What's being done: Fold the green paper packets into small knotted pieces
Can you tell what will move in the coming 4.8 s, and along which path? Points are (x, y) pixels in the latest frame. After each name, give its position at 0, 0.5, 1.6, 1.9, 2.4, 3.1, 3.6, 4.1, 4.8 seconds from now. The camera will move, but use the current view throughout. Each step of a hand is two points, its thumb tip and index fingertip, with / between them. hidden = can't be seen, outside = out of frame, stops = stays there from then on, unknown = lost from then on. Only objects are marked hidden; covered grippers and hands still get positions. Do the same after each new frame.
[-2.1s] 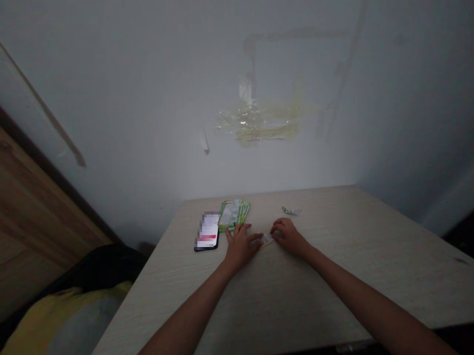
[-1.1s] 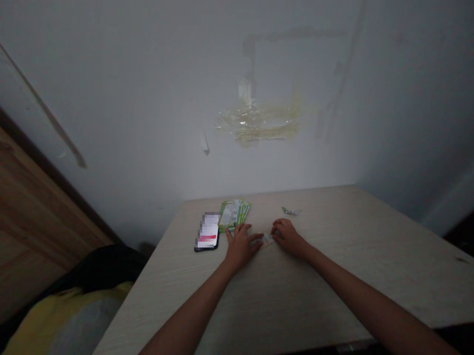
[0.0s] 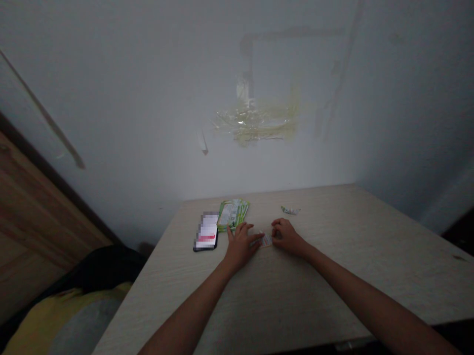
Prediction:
small green and white folded paper packet: (266, 240) (266, 240) (266, 240) (265, 240) (263, 239) (261, 237) (260, 235) (260, 235) (258, 231)
right hand: (276, 239)/(273, 237) (275, 239)/(274, 237) (275, 237)/(270, 234) (275, 239)/(268, 235) (270, 241)/(264, 239) (266, 245)/(265, 244) (264, 244)/(265, 242) (265, 244)/(264, 242) (267, 241)/(260, 241)

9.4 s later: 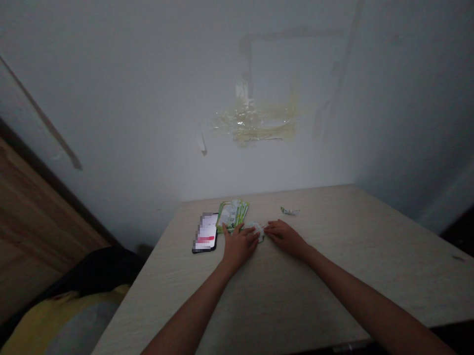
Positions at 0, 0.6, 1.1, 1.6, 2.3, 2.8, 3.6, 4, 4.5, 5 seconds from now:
right hand: (270, 235)/(263, 233) (269, 242)/(262, 241) (269, 244)/(262, 245) (271, 240)/(264, 239) (270, 236)/(263, 234) (271, 237)/(262, 230) (272, 238)/(265, 235) (270, 240)/(263, 237) (269, 245)/(263, 237) (269, 238)/(265, 240)

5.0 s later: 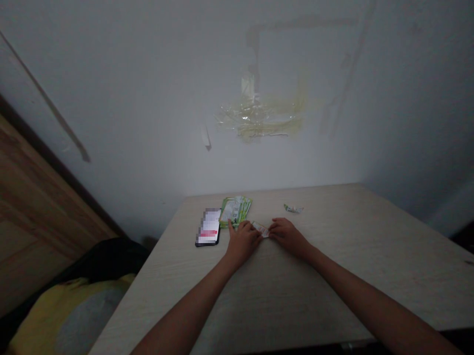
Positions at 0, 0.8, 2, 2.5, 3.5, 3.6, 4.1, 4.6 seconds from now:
right hand: (271, 235)/(268, 237) (270, 234)/(270, 234) (272, 233)/(266, 228) (272, 235)/(264, 229) (271, 236)/(263, 235) (271, 236)/(263, 235) (270, 232)/(264, 230) (271, 230)/(266, 227)

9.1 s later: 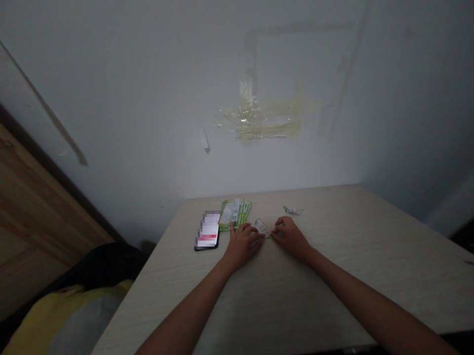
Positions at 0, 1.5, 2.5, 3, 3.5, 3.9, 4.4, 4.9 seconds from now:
left hand: (261, 243)/(265, 237) (255, 239)/(256, 236) (252, 238)/(253, 236) (253, 237)/(255, 238) (252, 235)/(255, 237) (253, 238)/(255, 237) (253, 236)/(254, 238) (255, 233)/(253, 236)

